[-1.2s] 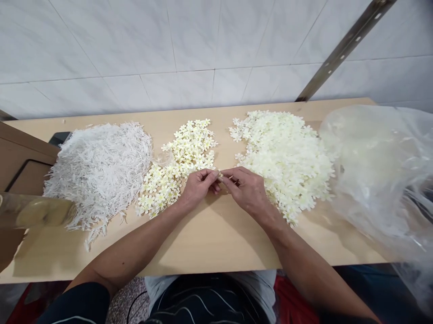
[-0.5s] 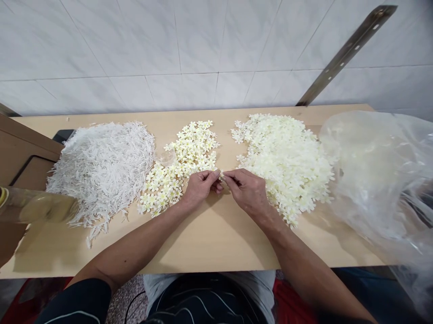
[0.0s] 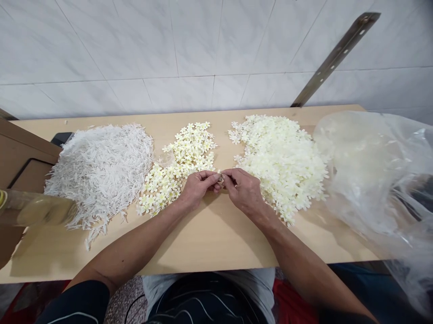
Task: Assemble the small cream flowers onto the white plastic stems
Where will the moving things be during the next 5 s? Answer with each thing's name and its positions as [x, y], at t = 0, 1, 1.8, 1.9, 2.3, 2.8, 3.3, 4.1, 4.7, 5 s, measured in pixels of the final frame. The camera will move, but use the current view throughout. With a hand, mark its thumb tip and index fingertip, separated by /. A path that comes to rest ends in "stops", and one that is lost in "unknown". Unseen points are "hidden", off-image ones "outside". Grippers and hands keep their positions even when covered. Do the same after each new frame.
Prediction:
cream flower on white plastic stem: [221, 177] [221, 176] [218, 173] [218, 172] [217, 172] [214, 170] [218, 173] [218, 175] [221, 179] [221, 178]
left hand: [221, 175]/[221, 178] [221, 175]/[220, 179] [218, 173]/[217, 178] [217, 173]/[216, 177] [216, 172]/[214, 174] [214, 171]/[211, 174] [217, 174]/[214, 176] [220, 176]/[218, 180] stops
right hand: [225, 176]/[221, 176] [226, 177]/[222, 176] [230, 171]/[230, 173] [230, 172]/[230, 173] [224, 175]/[225, 174] [225, 176]/[226, 172] [231, 171]/[232, 168] [223, 177]/[222, 175] [227, 178]/[223, 182] [226, 176]/[224, 180]

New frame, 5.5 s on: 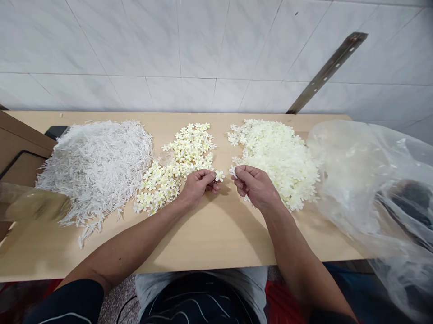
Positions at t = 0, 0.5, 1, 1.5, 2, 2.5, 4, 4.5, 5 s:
small cream flower piece: hidden hidden hidden hidden hidden hidden [232, 174] [223, 176] hidden
right hand: [233, 169]/[235, 177] [261, 165]/[260, 162] [223, 178]/[220, 178] [226, 178]/[221, 179] [225, 174]/[223, 178] [224, 176]/[224, 179] [235, 173]/[237, 177] [227, 177]/[229, 176] [225, 179]/[222, 181]

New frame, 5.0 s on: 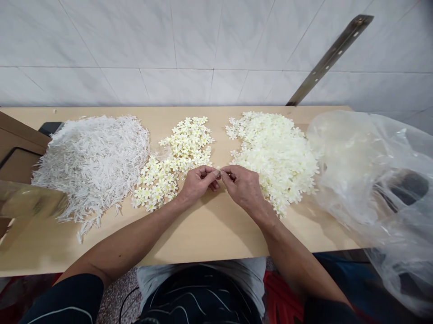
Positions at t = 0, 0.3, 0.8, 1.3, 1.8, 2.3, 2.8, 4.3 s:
right hand: [224, 172]/[220, 175] [225, 172]/[221, 175] [222, 168]/[221, 173] [223, 170]/[222, 175] [223, 168]/[223, 174] [222, 167]/[224, 175] [219, 169]/[221, 172] [221, 169]/[222, 166]

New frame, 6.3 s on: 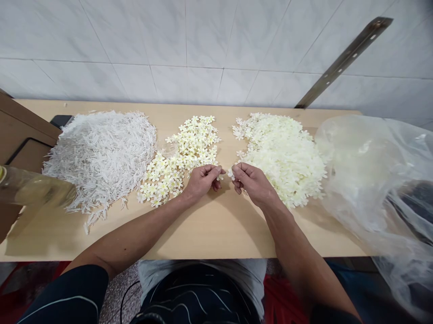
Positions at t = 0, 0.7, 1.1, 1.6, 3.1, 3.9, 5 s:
right hand: [233, 166]/[236, 179] [233, 165]/[232, 177] [229, 166]/[229, 179] [230, 168]/[232, 166] [244, 167]/[243, 166] [252, 166]/[252, 171] [226, 173]/[224, 173]

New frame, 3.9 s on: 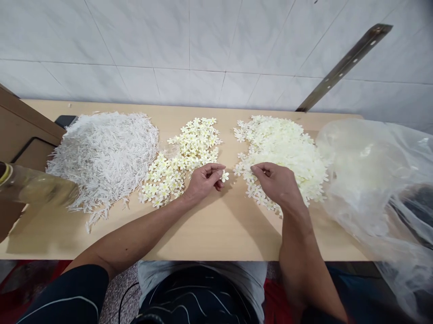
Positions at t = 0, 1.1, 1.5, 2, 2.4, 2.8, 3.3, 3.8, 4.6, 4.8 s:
right hand: [253, 168]/[253, 173] [227, 174]/[225, 175] [226, 174]/[222, 176] [225, 172]/[221, 173] [225, 171]/[222, 173] [225, 170]/[225, 173] [228, 169]/[228, 175] [227, 170]/[226, 175] [227, 171]/[224, 169] [228, 171]/[229, 172]

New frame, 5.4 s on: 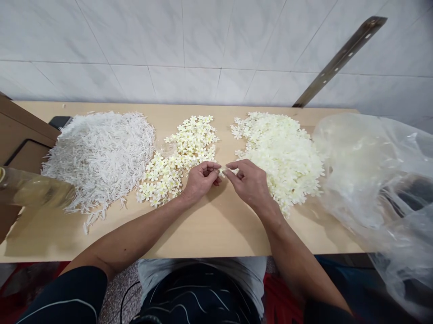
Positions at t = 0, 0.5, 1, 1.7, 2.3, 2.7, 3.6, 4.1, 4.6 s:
right hand: [229, 169]/[228, 167] [225, 171]/[223, 173] [226, 170]/[223, 172] [225, 168]/[223, 172] [240, 164]/[241, 167] [224, 169]/[224, 169] [233, 163]/[234, 169] [225, 170]/[224, 170] [224, 171]/[222, 172]

